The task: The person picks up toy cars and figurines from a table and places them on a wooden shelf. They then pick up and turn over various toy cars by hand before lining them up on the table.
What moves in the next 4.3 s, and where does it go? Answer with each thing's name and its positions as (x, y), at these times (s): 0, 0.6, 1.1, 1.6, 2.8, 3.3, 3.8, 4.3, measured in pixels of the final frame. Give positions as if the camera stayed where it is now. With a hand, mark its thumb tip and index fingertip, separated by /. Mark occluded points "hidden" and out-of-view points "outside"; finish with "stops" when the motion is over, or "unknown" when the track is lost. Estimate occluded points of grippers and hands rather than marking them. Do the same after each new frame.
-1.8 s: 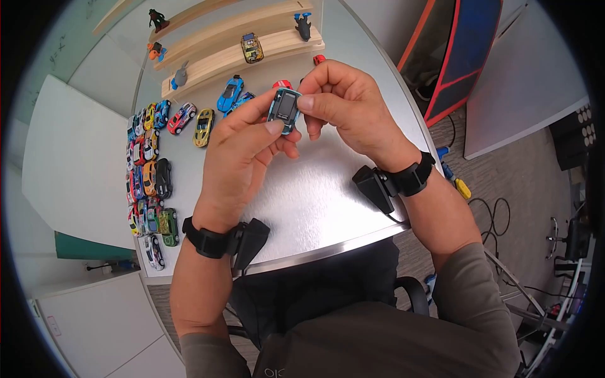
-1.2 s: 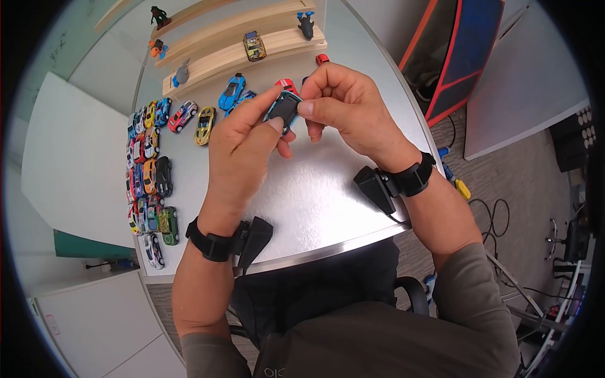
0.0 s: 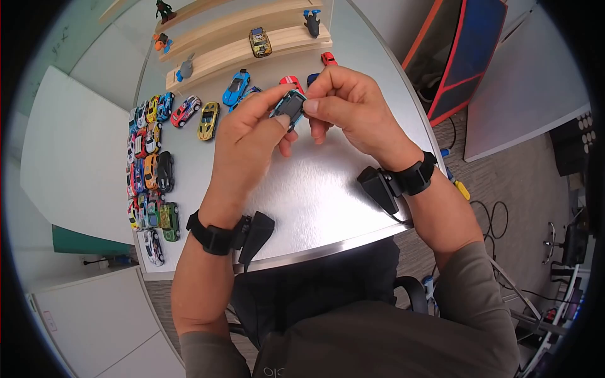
left hand: (282, 118)/(291, 91) (281, 120)/(291, 90) (280, 117)/(293, 92) (281, 118)/(293, 92) (298, 131)/(295, 85) (293, 131)/(296, 90) (299, 120)/(288, 97) (312, 128)/(291, 98)
right hand: (306, 101)/(312, 103) (305, 103)/(311, 104) (308, 103)/(309, 102) (307, 109)/(309, 101) (308, 98)/(309, 100) (303, 102)/(300, 102) (303, 106)/(289, 95) (300, 111)/(287, 101)

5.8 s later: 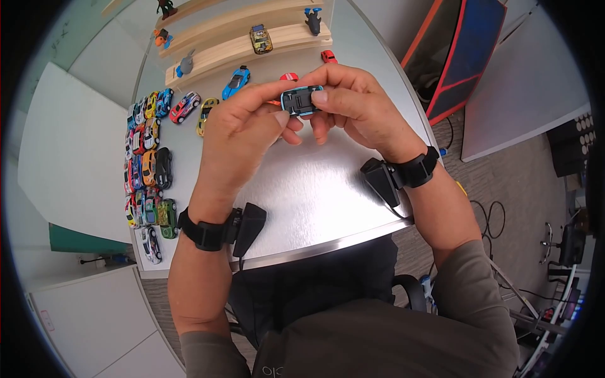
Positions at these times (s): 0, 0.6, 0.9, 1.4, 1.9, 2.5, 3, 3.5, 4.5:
left hand: (278, 111)/(294, 86) (282, 112)/(296, 88) (283, 112)/(296, 88) (290, 114)/(297, 87) (291, 123)/(300, 90) (285, 118)/(297, 90) (278, 116)/(298, 88) (286, 119)/(300, 89) (278, 105)/(297, 91)
right hand: (313, 92)/(298, 89) (313, 90)/(300, 92) (313, 89)/(301, 94) (311, 93)/(302, 96) (307, 99)/(300, 96) (309, 98)/(302, 97) (313, 94)/(304, 95) (310, 97)/(303, 95) (307, 103)/(299, 97)

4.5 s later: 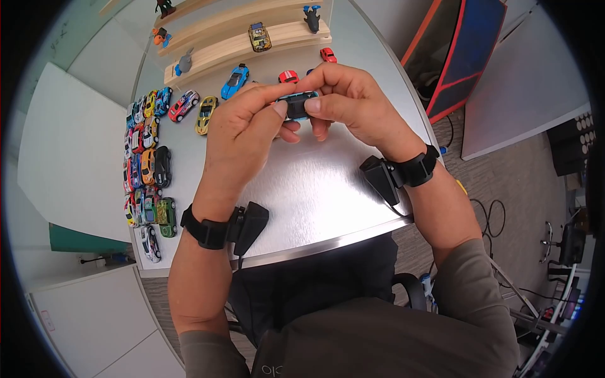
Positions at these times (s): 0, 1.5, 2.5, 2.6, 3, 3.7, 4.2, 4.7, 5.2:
left hand: (276, 103)/(296, 89) (286, 107)/(296, 89) (277, 115)/(297, 86) (277, 115)/(297, 86) (286, 117)/(297, 88) (279, 117)/(298, 87) (282, 115)/(297, 89) (280, 116)/(297, 90) (279, 108)/(295, 84)

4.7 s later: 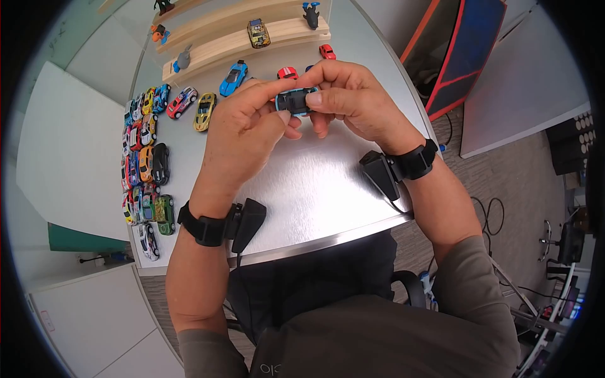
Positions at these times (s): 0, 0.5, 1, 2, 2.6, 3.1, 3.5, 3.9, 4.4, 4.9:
light blue and pink toy van: (297, 101) (299, 99) (291, 105) (188, 97) (205, 95) (213, 91) (222, 89) (228, 89) stops
small red toy car: (327, 53) (327, 53) (327, 53) (327, 53) (327, 53) (327, 53) (324, 51) (322, 61) (320, 69) (317, 83)
dark blue toy sports car: hidden hidden hidden (317, 84) (317, 84) (317, 84) (317, 84) (320, 88) (320, 95) (320, 113)
gold toy sports car: (204, 112) (204, 112) (204, 112) (204, 112) (226, 99) (233, 94) (242, 87) (246, 84) stops
bright blue toy sports car: (233, 78) (233, 78) (233, 78) (233, 78) (241, 66) (249, 64) (258, 58) stops
blue and black patterned toy car: hidden hidden hidden (242, 96) (256, 85) (263, 79) (270, 74) (273, 72) stops
left hand: (279, 111)/(296, 85) (278, 103)/(294, 80) (284, 103)/(288, 86) (186, 110)/(177, 97) (209, 102)/(196, 89) (220, 103)/(207, 87) (228, 103)/(217, 86) (234, 105)/(224, 85) stops

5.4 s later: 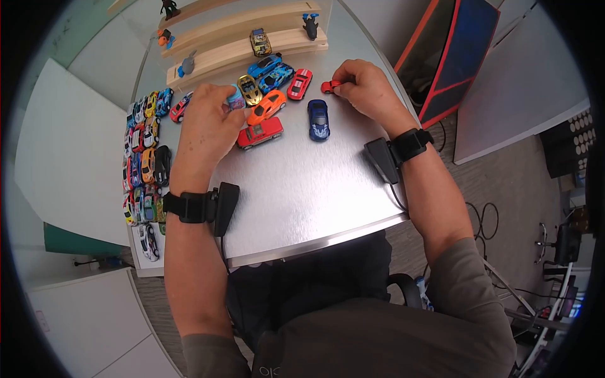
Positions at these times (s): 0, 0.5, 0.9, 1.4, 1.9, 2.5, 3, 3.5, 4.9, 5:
small red toy car: (331, 87) (331, 86) (323, 90) (331, 89) (324, 94) (324, 93) (332, 88) (328, 90) (311, 95) (311, 95)
red toy pickup truck: (260, 133) (260, 133) (260, 133) (260, 133) (260, 133) (260, 133) (263, 133) (253, 122) (257, 116) (258, 116)
left hand: (239, 111)/(230, 91) (240, 111)/(231, 91) (241, 112)/(232, 91) (241, 113)/(232, 92) (246, 118)/(236, 93) (249, 118)/(240, 97) (266, 135)/(255, 107) (258, 130)/(252, 114) (248, 127)/(245, 107) (249, 127)/(246, 107)
right hand: (339, 89)/(337, 83) (342, 85)/(338, 75) (330, 86)/(326, 84) (341, 84)/(337, 81) (331, 89)/(328, 87) (327, 89)/(327, 86) (339, 84)/(337, 77) (337, 85)/(333, 81) (328, 122)/(316, 108) (328, 123)/(320, 107)

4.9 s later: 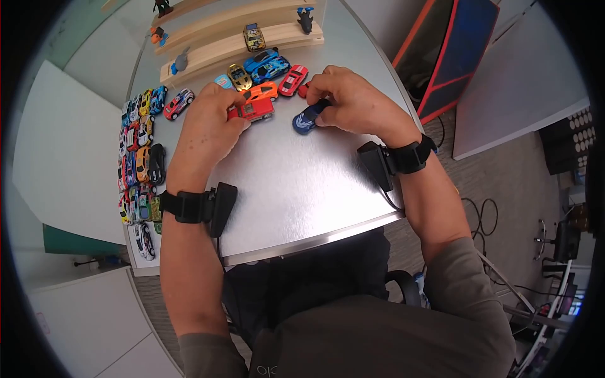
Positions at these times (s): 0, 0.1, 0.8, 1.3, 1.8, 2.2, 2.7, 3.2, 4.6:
dark blue toy sports car: (310, 116) (311, 115) (311, 112) (304, 99) (300, 96) (298, 104) (301, 108) stops
red toy pickup truck: (251, 112) (252, 111) (262, 117) (263, 108) (280, 118) (280, 120) (275, 120) stops
left hand: (241, 123)/(239, 103) (243, 123)/(239, 103) (251, 128)/(250, 111) (257, 119)/(254, 101) (274, 127)/(271, 105) (274, 132)/(270, 106) (267, 135)/(264, 112) (269, 133)/(265, 114) (262, 136)/(259, 111)
right hand: (322, 117)/(310, 103) (322, 118)/(315, 101) (320, 120)/(314, 102) (310, 111)/(307, 95) (308, 110)/(301, 92) (306, 116)/(300, 99) (311, 119)/(301, 100) stops

